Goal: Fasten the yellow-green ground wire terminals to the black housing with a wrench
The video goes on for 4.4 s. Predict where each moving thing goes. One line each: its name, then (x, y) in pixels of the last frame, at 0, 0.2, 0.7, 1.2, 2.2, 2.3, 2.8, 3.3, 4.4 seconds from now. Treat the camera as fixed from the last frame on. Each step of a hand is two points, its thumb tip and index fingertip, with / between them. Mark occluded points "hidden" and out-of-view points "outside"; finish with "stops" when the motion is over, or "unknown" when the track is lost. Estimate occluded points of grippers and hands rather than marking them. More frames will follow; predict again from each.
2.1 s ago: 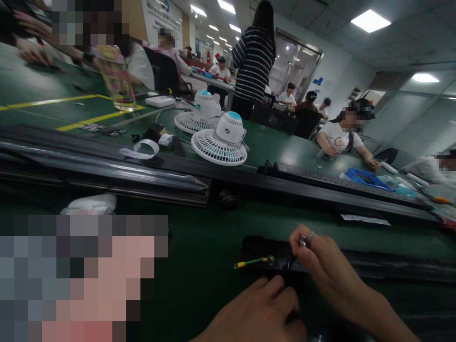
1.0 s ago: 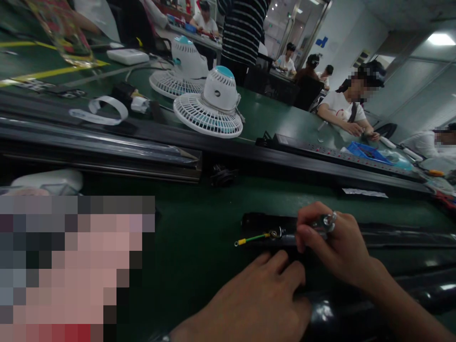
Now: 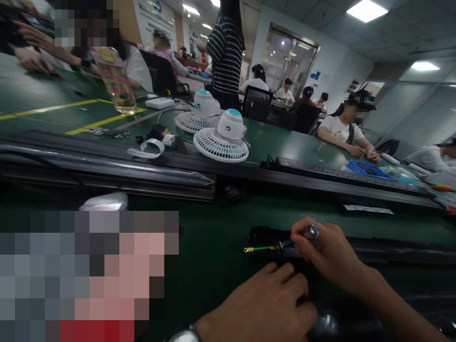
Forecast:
small silver wrench: (296, 239) (295, 236) (301, 230) (296, 237) (296, 242) (297, 242) (301, 236) (302, 237) (297, 238)
left hand: (309, 340)/(304, 320) (306, 322)/(299, 316) (305, 330)/(301, 317) (306, 331)/(303, 318) (308, 341)/(307, 328) (309, 341)/(309, 326) outside/(306, 332) stops
right hand: (292, 239)/(293, 244) (292, 236)/(287, 241) (298, 225)/(295, 235) (294, 232)/(291, 243) (292, 242)/(288, 252) (294, 241)/(288, 251) (295, 232)/(297, 243) (303, 222)/(296, 236) (295, 230)/(293, 243)

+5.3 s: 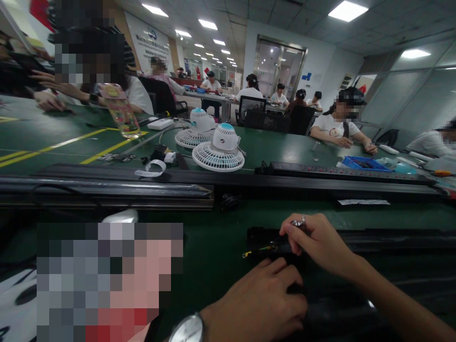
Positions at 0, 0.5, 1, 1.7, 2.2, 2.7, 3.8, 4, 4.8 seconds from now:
right hand: (285, 228)/(283, 240) (285, 225)/(284, 239) (285, 225)/(284, 239) (286, 223)/(285, 238) (283, 230)/(285, 243) (294, 228)/(289, 230) (290, 217)/(301, 228) (294, 213)/(298, 225) (292, 221)/(291, 228)

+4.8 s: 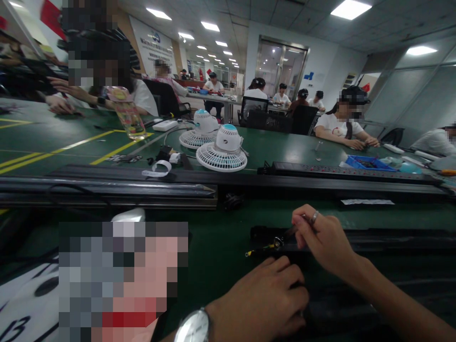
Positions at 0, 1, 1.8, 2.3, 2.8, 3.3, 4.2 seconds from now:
right hand: (294, 219)/(293, 227) (295, 222)/(292, 228) (297, 221)/(287, 218) (297, 221)/(287, 216) (296, 223)/(285, 218) (294, 224)/(282, 218) (289, 229)/(290, 235)

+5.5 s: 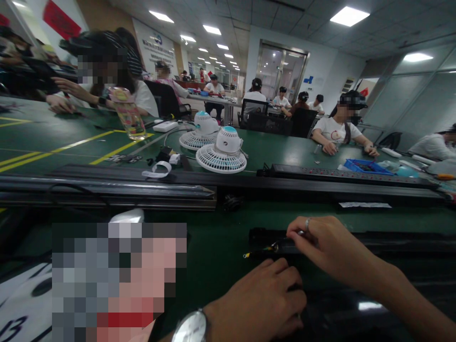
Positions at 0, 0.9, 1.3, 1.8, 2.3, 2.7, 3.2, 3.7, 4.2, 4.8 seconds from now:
small silver wrench: (288, 238) (294, 230) (292, 231) stops
left hand: (304, 326)/(298, 311) (301, 335)/(299, 311) (304, 327)/(299, 307) stops
right hand: (294, 235)/(289, 243) (298, 222)/(298, 229) (296, 223)/(295, 231) (297, 223)/(296, 232) (298, 222)/(298, 232) (299, 223)/(300, 234) (297, 225)/(297, 235) (301, 222)/(300, 231) (297, 225)/(297, 235) (295, 224)/(288, 216)

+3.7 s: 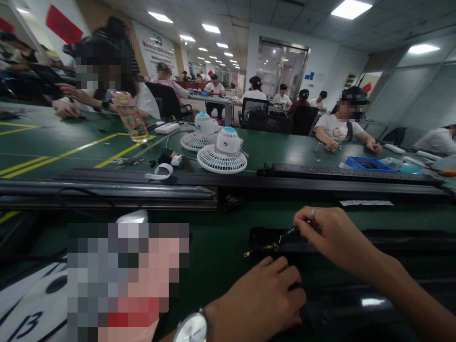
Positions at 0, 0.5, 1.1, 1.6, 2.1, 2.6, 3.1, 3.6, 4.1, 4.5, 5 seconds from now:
left hand: (304, 322)/(299, 305) (302, 324)/(299, 305) (302, 324)/(299, 306) (298, 313)/(303, 313) (298, 322)/(301, 312) (303, 328)/(299, 304) (299, 320)/(304, 314) (304, 323)/(297, 305) (303, 329)/(300, 307) (302, 324)/(297, 306) (300, 321)/(297, 309)
right hand: (299, 221)/(298, 230) (296, 224)/(295, 234) (294, 223)/(287, 215) (299, 235)/(287, 244) (300, 223)/(291, 224) (297, 222)/(289, 221) (296, 222)/(287, 220) (293, 222)/(285, 219) (292, 222)/(284, 220) (290, 221)/(281, 219) (290, 228)/(276, 221)

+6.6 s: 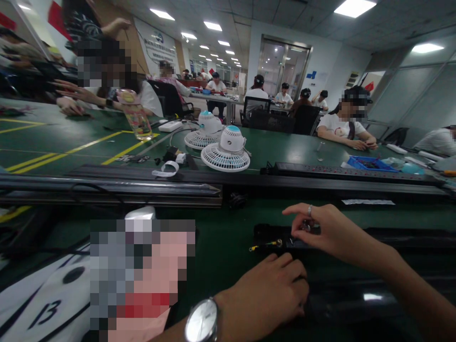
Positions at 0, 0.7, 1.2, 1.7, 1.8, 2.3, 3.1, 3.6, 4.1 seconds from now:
small silver wrench: (303, 228) (301, 224) (296, 228) (294, 229) (294, 229) (293, 232) stops
right hand: (297, 232)/(283, 220) (292, 215)/(299, 231) (286, 221)/(293, 235) (284, 225)/(291, 237) (283, 226)/(291, 236) (281, 228)/(289, 238) (286, 232)/(287, 240) (288, 233)/(287, 237) (291, 234)/(289, 238)

